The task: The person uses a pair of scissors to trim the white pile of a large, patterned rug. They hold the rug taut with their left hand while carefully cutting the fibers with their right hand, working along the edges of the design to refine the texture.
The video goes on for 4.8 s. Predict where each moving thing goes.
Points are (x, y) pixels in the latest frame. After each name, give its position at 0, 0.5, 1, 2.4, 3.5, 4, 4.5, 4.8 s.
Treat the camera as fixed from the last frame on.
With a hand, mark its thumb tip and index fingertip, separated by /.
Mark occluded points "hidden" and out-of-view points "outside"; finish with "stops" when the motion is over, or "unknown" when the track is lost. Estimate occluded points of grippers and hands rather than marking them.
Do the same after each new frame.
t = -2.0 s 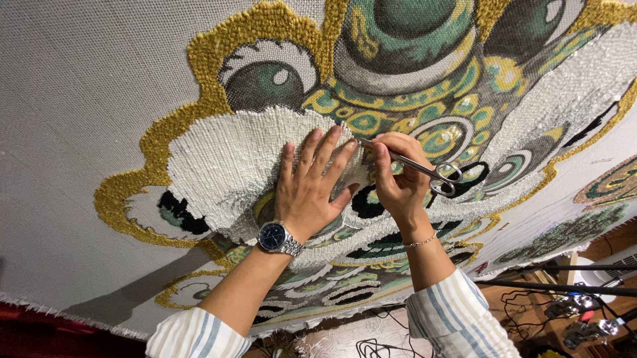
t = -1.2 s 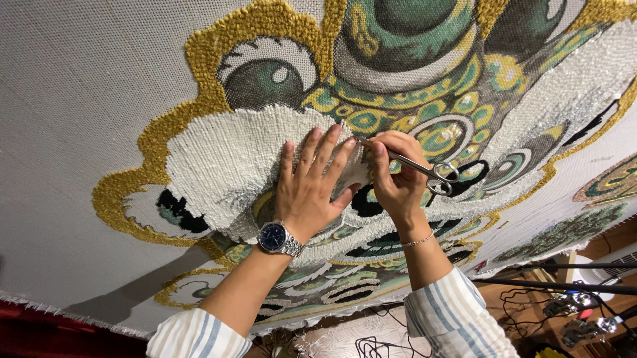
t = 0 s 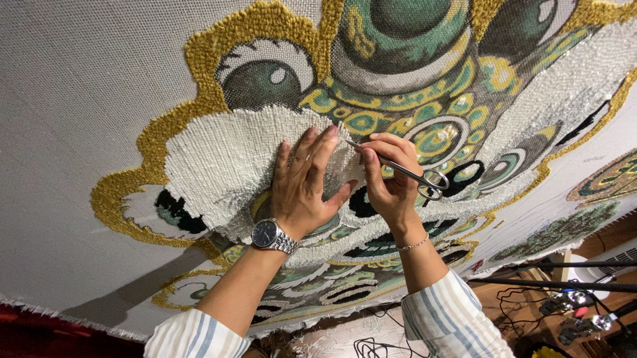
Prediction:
silver metal scissors: (397, 167) (387, 164) (388, 162) (393, 168) (389, 166) (380, 162) (389, 166) (382, 162)
left hand: (351, 185)/(334, 140) (345, 175)/(329, 130) (344, 175)/(329, 126) (345, 173)/(328, 122) (345, 174)/(329, 125) (344, 176)/(330, 126) (342, 174)/(329, 126) (335, 175)/(324, 126)
right hand: (366, 149)/(364, 146) (355, 147)/(357, 140) (357, 143)/(357, 137) (360, 147)/(360, 142) (357, 145)/(357, 139) (351, 143)/(353, 137) (359, 145)/(358, 140) (352, 142)/(353, 136)

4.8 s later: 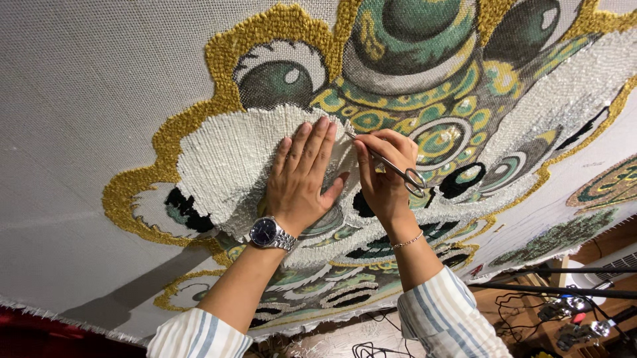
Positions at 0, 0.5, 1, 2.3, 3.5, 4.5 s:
silver metal scissors: (388, 164) (388, 173) (391, 177) (390, 174) (395, 170) (432, 153)
left hand: (341, 177)/(331, 128) (346, 175)/(332, 128) (345, 175)/(333, 128) (345, 176)/(332, 126) (342, 178)/(332, 129) (347, 196)/(339, 151)
right hand: (359, 144)/(361, 139) (359, 153)/(358, 148) (362, 156)/(363, 151) (359, 153)/(357, 149) (364, 149)/(362, 146) (401, 138)/(394, 135)

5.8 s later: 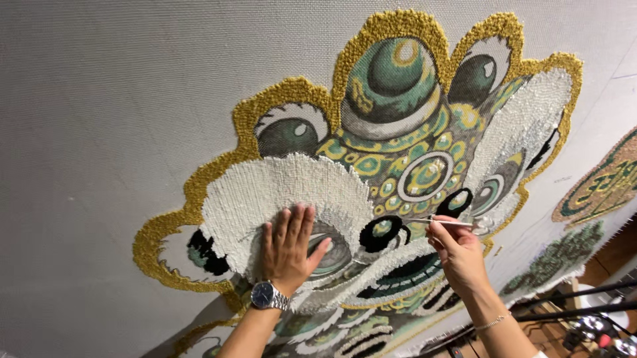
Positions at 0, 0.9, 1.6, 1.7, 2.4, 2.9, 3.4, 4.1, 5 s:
silver metal scissors: (447, 223) (423, 220) (426, 220) (426, 219) (433, 212) (401, 187) (376, 178) (356, 192) (355, 193)
left hand: (330, 239)/(309, 208) (269, 225)/(230, 193) (247, 206)/(224, 177) (245, 198)/(223, 171) (279, 211)/(258, 186) (285, 194)/(251, 164) (320, 197)/(310, 167) (314, 187)/(303, 160) (309, 180)/(305, 159)
right hand: (438, 226)/(435, 220) (419, 217)/(414, 219) (421, 217)/(417, 218) (420, 216)/(416, 218) (430, 212)/(424, 212) (393, 189)/(388, 185) (357, 183)/(355, 175) (334, 189)/(335, 180) (334, 188)/(336, 181)

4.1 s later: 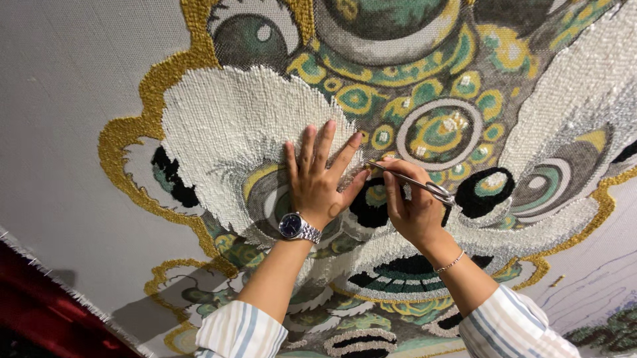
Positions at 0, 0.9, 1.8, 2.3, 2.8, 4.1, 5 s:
silver metal scissors: (412, 181) (410, 182) (407, 182) (417, 207) (408, 201) (403, 197) (519, 216)
left hand: (364, 171)/(358, 137) (360, 161)/(360, 136) (350, 161)/(359, 133) (346, 177)/(364, 143) (361, 180)/(364, 143) (359, 175)/(361, 140) (422, 183)/(406, 144)
right hand: (386, 174)/(389, 162) (386, 173)/(389, 163) (384, 172)/(387, 164) (396, 195)/(397, 189) (384, 190)/(386, 182) (381, 186)/(384, 179) (493, 206)/(495, 195)

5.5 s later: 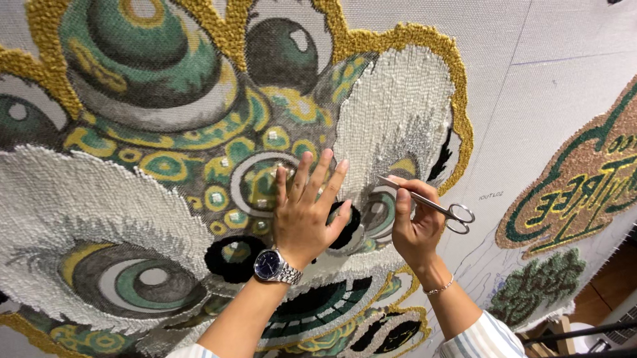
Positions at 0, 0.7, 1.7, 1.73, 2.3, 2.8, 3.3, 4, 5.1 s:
silver metal scissors: (426, 201) (438, 182) (436, 169) (435, 170) (424, 163) (422, 165) (433, 168) (431, 168) (422, 171)
left hand: (347, 201)/(345, 164) (367, 190)/(356, 148) (377, 178)/(373, 136) stops
right hand: (401, 194)/(404, 183) (411, 173)/(414, 162) (407, 159)/(412, 150) (406, 158)/(410, 149) (399, 154)/(402, 146) (397, 155)/(400, 147) (405, 157)/(409, 148) (405, 157)/(407, 148) (398, 160)/(398, 152)

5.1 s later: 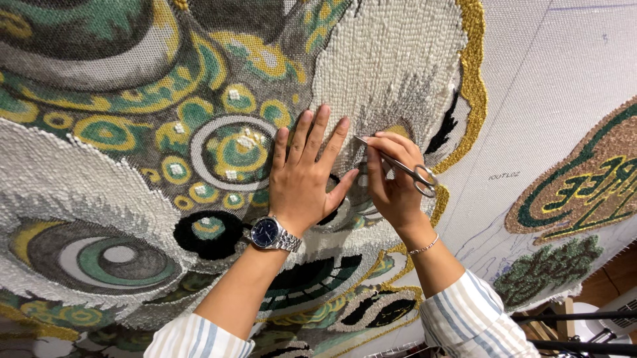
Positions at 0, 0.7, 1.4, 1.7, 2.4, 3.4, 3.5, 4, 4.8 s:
silver metal scissors: (397, 164) (410, 167) (408, 166) (406, 166) (403, 163) (404, 165) (399, 162) (404, 164) (405, 167)

